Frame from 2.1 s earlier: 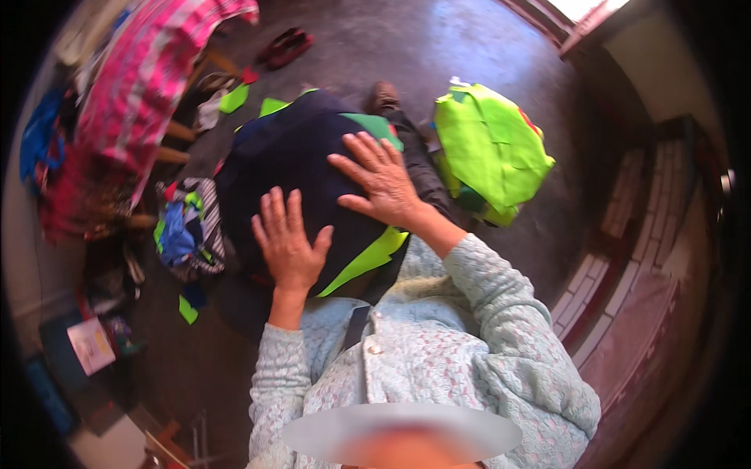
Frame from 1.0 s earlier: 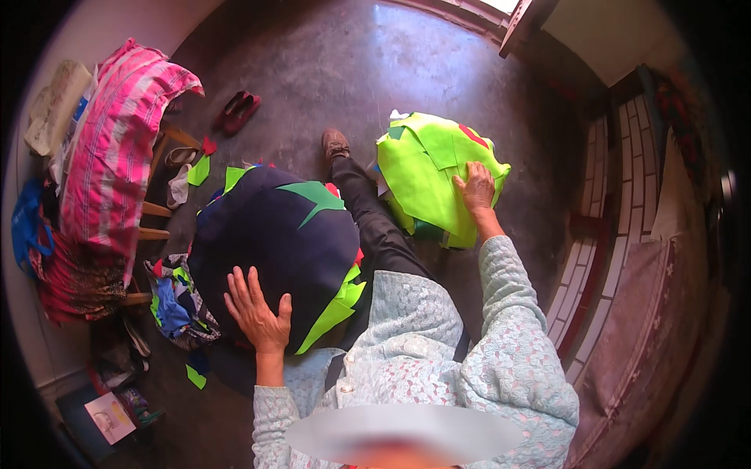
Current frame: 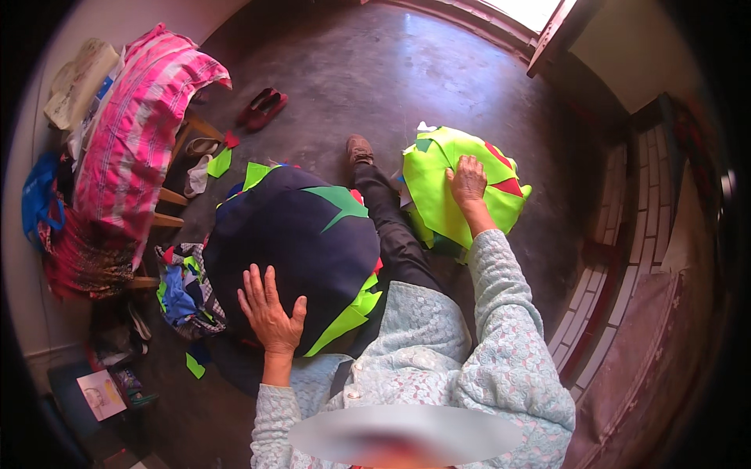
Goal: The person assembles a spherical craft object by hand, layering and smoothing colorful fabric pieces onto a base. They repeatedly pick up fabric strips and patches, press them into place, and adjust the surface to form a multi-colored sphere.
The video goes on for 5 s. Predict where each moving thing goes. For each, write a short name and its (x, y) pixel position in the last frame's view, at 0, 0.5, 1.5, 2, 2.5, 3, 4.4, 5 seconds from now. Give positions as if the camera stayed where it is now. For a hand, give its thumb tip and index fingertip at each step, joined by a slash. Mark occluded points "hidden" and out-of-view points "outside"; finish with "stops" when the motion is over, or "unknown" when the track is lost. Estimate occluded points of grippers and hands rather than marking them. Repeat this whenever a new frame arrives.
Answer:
neon green rounded fabric piece: (462, 162) (457, 157) (441, 165) (351, 264) (257, 284) (256, 300) (229, 286) (216, 279)
neon green triangular fabric piece: (437, 191) (437, 191) (437, 180) (362, 277) (297, 311) (277, 319) stops
right hand: (451, 170)/(461, 165) (449, 168)/(462, 162) (473, 154)/(464, 148) (367, 247)/(360, 237) (305, 257)/(296, 249) (311, 248)/(296, 230) stops

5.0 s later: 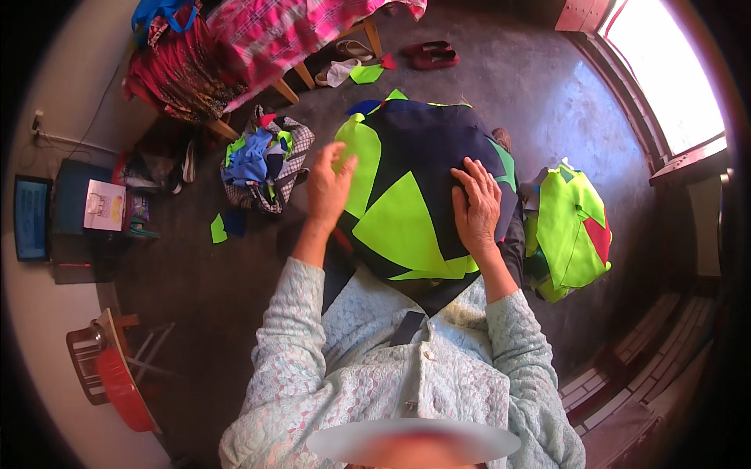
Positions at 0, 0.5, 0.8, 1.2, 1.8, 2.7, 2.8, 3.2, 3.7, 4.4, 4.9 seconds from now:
neon green triangular fabric patch: hidden hidden hidden hidden (577, 255) (577, 255) (577, 255) (576, 254) (590, 204) (415, 120) (411, 121)
left hand: (357, 160)/(344, 146) (394, 191)/(375, 172) (402, 200)/(389, 191) (376, 195)/(364, 190) (410, 189)/(385, 160) unknown
right hand: (460, 189)/(458, 171) (459, 189)/(457, 170) (459, 189)/(458, 171) (459, 189)/(457, 171) (458, 189)/(457, 171) (564, 260)/(580, 253) (565, 262)/(583, 256) (569, 257)/(575, 258) (612, 211)/(610, 205) (402, 154)/(401, 129) (408, 163)/(410, 135)

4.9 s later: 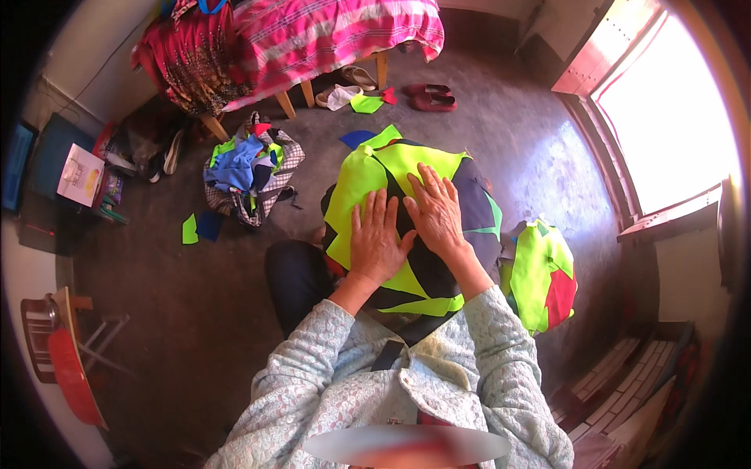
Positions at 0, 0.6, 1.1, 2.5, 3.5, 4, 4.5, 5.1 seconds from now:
large neon green fabric piece: (529, 279) (529, 279) (529, 279) (531, 274) (488, 341) (459, 278) (440, 247) (437, 257)
left hand: (412, 232)/(393, 198) (411, 233)/(392, 197) (402, 229)/(385, 195) (401, 230)/(384, 194) (479, 350)/(501, 304) (419, 285)/(422, 278) (382, 283)/(395, 280) (377, 295)/(386, 292)
right hand: (407, 202)/(414, 176) (404, 210)/(411, 176) (396, 212)/(394, 183) (516, 280)/(519, 277) (495, 323)/(488, 325) (516, 275)/(518, 268) (492, 253)/(490, 249) (494, 261)/(491, 257)

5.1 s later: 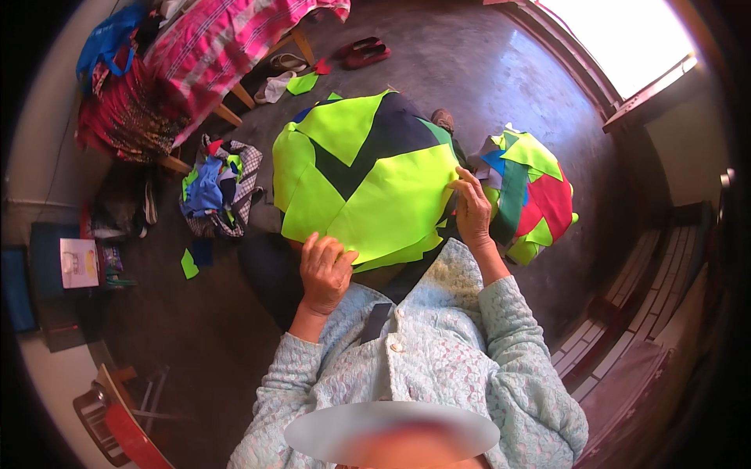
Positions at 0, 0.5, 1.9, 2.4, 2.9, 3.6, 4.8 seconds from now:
neon green pointed fabric patch: (533, 156) (533, 156) (536, 156) (532, 137) (400, 108) (399, 119) (398, 131)
left hand: (347, 260)/(353, 255) (384, 250)/(367, 219) (388, 232)/(377, 194) (392, 231)/(383, 192) (395, 229)/(387, 191) (389, 206)/(364, 164) (382, 202)/(355, 163)
right hand: (462, 188)/(457, 184) (404, 205)/(417, 161) (525, 163)/(526, 159) (549, 135)/(543, 133) (412, 128)/(410, 120) (381, 169)/(373, 153) (532, 208)/(537, 203)

